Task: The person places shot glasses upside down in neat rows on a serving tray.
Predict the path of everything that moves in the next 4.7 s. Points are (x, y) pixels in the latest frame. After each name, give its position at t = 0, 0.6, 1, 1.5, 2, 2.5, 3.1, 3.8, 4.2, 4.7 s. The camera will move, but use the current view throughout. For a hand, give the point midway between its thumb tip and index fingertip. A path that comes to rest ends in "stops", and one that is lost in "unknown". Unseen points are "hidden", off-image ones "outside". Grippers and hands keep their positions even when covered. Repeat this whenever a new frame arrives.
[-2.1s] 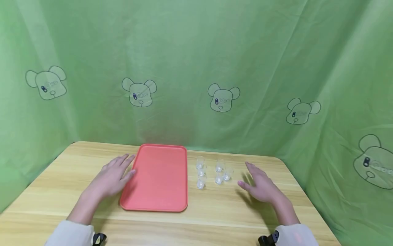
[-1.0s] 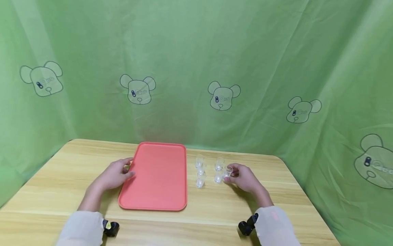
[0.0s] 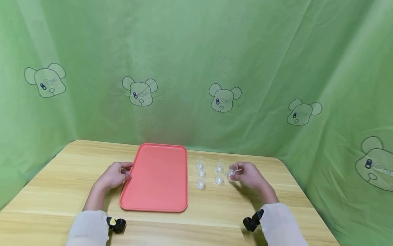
clear shot glass: (232, 172) (226, 157) (210, 149) (187, 147) (172, 150) (156, 152) (153, 154) (150, 159) stops
right hand: (240, 173) (233, 159) (218, 153) (198, 150) (180, 152) (166, 153) (161, 151) (158, 156) (158, 158) (160, 155)

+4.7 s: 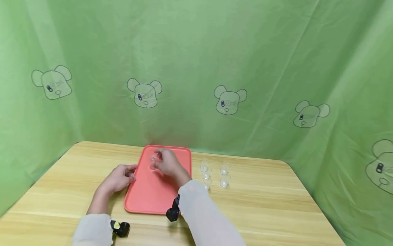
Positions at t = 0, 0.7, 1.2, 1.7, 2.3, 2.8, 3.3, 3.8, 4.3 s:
right hand: (164, 157) (179, 150) (198, 148) (212, 152) (233, 166) (237, 176) (235, 182) (232, 183) (231, 184)

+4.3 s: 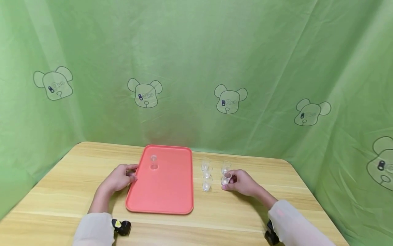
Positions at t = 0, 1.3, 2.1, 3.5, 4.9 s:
clear shot glass: (226, 179) (227, 171) (209, 152) (176, 142) (173, 153)
right hand: (232, 183) (233, 175) (216, 159) (185, 146) (181, 152)

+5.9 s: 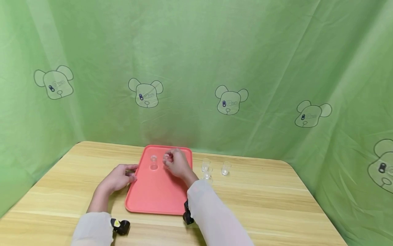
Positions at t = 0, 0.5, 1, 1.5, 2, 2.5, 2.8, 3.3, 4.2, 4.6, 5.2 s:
right hand: (174, 158) (174, 159) (176, 159) (182, 150) (200, 140) (217, 139) (226, 144) (234, 154) (234, 165) (232, 168) (233, 171)

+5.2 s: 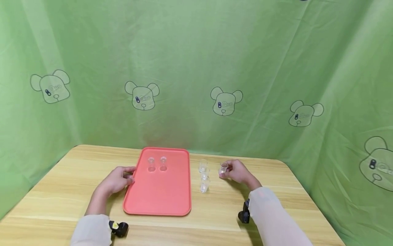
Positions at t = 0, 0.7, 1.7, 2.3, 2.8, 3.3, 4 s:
clear shot glass: (223, 170) (221, 162) (195, 145) (181, 147) (176, 150) (176, 153) (176, 158)
right hand: (230, 171) (228, 163) (205, 150) (191, 150) (187, 153) (186, 153) (185, 155)

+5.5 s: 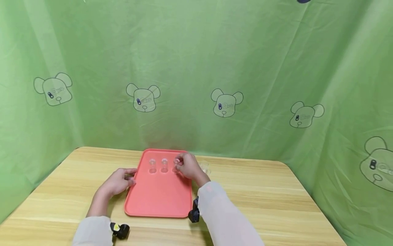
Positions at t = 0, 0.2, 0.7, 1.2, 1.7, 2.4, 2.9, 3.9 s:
right hand: (186, 164) (185, 164) (190, 156) (200, 151) (210, 153) (223, 162) (227, 176) (217, 190)

